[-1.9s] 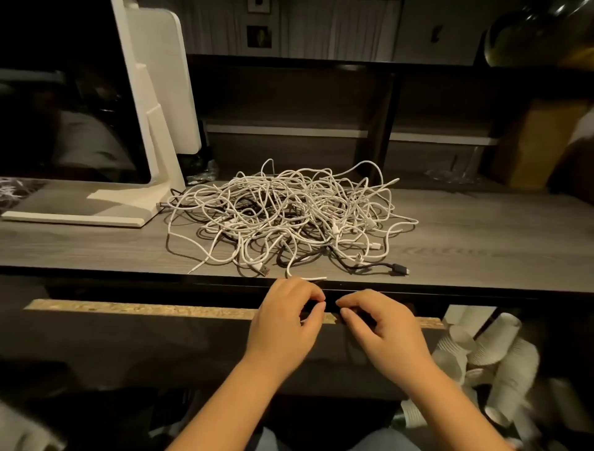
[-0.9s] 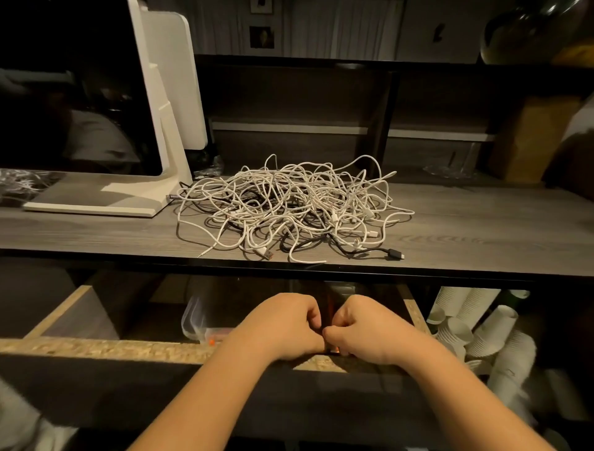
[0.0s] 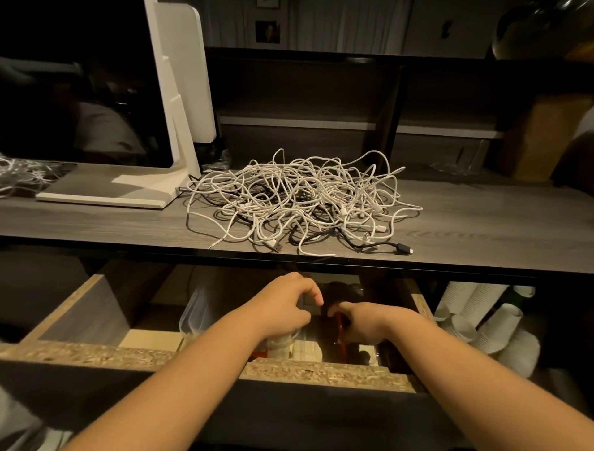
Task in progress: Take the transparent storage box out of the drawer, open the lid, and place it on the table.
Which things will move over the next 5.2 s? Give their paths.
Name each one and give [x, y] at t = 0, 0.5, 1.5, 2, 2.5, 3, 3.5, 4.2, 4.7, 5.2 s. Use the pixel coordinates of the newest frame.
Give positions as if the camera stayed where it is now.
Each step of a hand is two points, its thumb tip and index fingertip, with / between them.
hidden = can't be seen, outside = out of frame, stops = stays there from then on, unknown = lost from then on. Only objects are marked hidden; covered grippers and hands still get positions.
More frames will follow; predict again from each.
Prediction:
transparent storage box with orange latches: [232, 307] [239, 322] [249, 333] [290, 337] [318, 326] [388, 266] [507, 163] [517, 158] [499, 184] [466, 180]
transparent lid with orange handle: [342, 330] [351, 336] [382, 331] [391, 347] [430, 341] [535, 306] outside [585, 172] [555, 182] [519, 170]
left hand: [307, 313]/[324, 302] [302, 357]/[317, 285] [328, 309]/[336, 261] [352, 274]/[355, 226] [394, 277]/[409, 227] [502, 175]/[508, 157] outside [538, 109]/[593, 106] [501, 157]/[542, 147] [463, 161]/[491, 138]
right hand: [341, 339]/[328, 314] [343, 326]/[341, 326] [359, 297]/[362, 309] [343, 300]/[343, 320] [382, 289]/[381, 308] [471, 254]/[458, 260] [559, 176]/[562, 191] [568, 158]/[564, 144] [548, 184]/[536, 157] [499, 166]/[496, 136]

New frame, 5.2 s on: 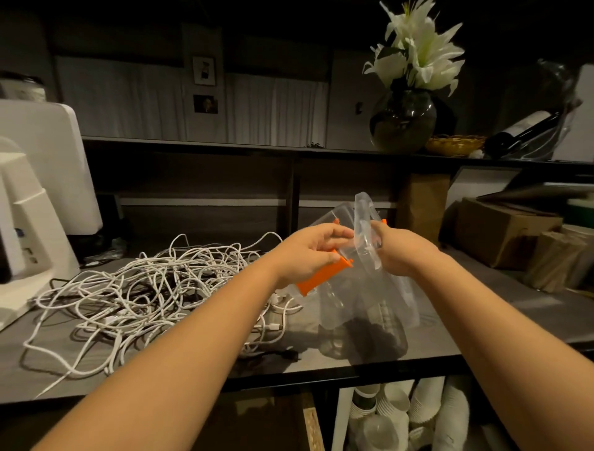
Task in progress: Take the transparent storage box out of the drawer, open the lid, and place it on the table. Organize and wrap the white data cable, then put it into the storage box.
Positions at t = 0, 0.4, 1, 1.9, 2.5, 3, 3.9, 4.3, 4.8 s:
transparent storage box with orange latches: [342, 274] [325, 275] [309, 270] [324, 272] [323, 268] [325, 275] stops
transparent lid with orange handle: [382, 265] [368, 267] [392, 275] [403, 286] [402, 295] stops
left hand: [333, 260]/[353, 237] [328, 259]/[346, 240] [322, 250]/[319, 259] [357, 266]/[351, 260] [331, 264]/[326, 242] [230, 338]/[254, 323] outside outside [180, 439]/[203, 428]
right hand: [372, 255]/[367, 226] [369, 263]/[370, 247] [385, 260]/[386, 235] [372, 291]/[366, 291] [352, 243]/[344, 233] [255, 314]/[248, 318] outside outside [198, 414]/[193, 421]

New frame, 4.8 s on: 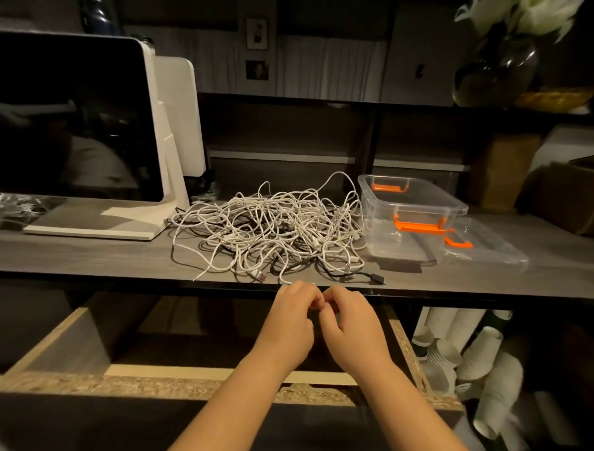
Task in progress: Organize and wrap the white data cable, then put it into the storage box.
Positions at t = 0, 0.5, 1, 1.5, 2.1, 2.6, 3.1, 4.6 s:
left hand: [301, 317]/[324, 308] [295, 283]/[314, 273] [295, 272]/[316, 264] [298, 256]/[318, 247] [305, 262]/[316, 260] [301, 247]/[314, 241] [284, 201]/[285, 209] [291, 191]/[300, 194]
right hand: [319, 299]/[316, 302] [327, 276]/[323, 274] [327, 270]/[321, 270] [325, 257]/[320, 255] [324, 258]/[323, 262] [320, 242]/[316, 244] [317, 203]/[310, 202] [337, 182]/[329, 177]

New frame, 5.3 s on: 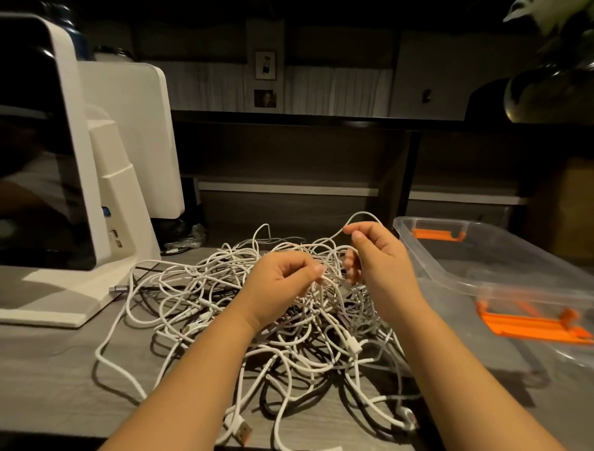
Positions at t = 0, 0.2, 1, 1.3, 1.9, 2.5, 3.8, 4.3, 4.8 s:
white data cable: [329, 279] [328, 281] [302, 257] [291, 244] [278, 248] [320, 235] [281, 221] [326, 265] [352, 296]
left hand: [323, 263]/[321, 286] [320, 271]/[321, 288] [274, 231]/[283, 249] [244, 215]/[259, 225] [196, 229]/[208, 236] [243, 229]/[246, 231] [255, 223]/[276, 225] [314, 260]/[334, 244] [296, 215]/[322, 222]
right hand: [352, 235]/[341, 233] [346, 234]/[332, 247] [315, 271]/[323, 290] [344, 242]/[347, 265] [355, 250]/[346, 235] [382, 214]/[370, 229] [329, 263]/[328, 252] [341, 236]/[335, 229] [335, 239]/[323, 236]

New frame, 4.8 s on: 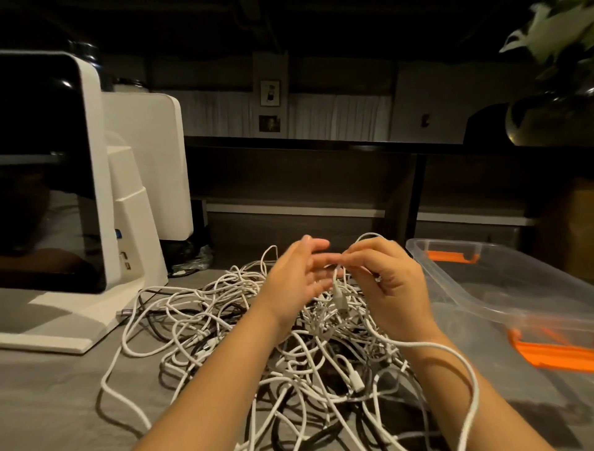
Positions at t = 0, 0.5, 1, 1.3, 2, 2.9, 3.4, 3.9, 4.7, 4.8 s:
white data cable: [367, 321] [336, 297] [307, 281] [309, 281] [302, 295] [300, 289] [299, 288] [299, 302] [314, 311] [311, 304]
left hand: [308, 237]/[334, 245] [286, 225]/[321, 245] [239, 224]/[278, 231] [242, 226]/[271, 235] [252, 233]/[290, 235] [278, 238]/[295, 225] [247, 235]/[266, 231] [250, 237]/[273, 240] [325, 248]/[350, 290] [329, 249]/[343, 295]
right hand: [348, 262]/[335, 259] [347, 245]/[344, 252] [326, 287]/[328, 293] [329, 278]/[343, 279] [326, 292]/[323, 292] [305, 299]/[305, 307] [330, 281]/[316, 278] [320, 295]/[318, 301] [325, 274]/[323, 273] [324, 277]/[322, 276]

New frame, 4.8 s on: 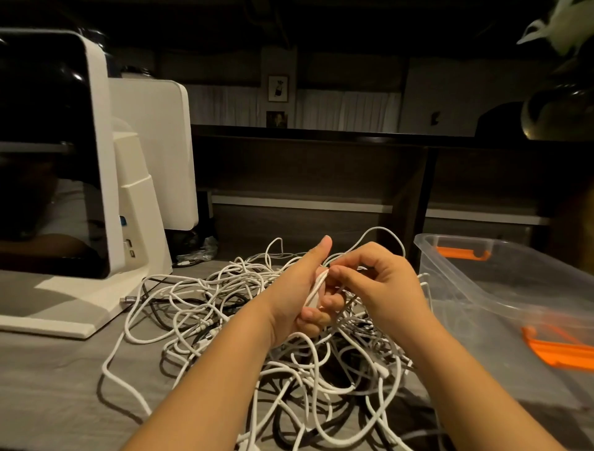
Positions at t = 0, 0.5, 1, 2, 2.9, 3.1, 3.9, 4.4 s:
white data cable: [317, 296] [326, 314] [321, 351] [296, 284] [289, 278] [291, 275] [282, 269] [288, 288]
left hand: [337, 239]/[350, 287] [361, 283]/[368, 302] [362, 280]/[348, 306] [259, 230]/[281, 231] [244, 233]/[252, 224] [241, 234]/[253, 228] [226, 227]/[233, 224] [273, 219]/[295, 234]
right hand: [330, 268]/[329, 267] [331, 263]/[332, 282] [350, 245]/[333, 281] [307, 296]/[311, 318] [317, 291]/[330, 315] [328, 271]/[348, 293] [321, 288]/[314, 284] [322, 298]/[308, 300]

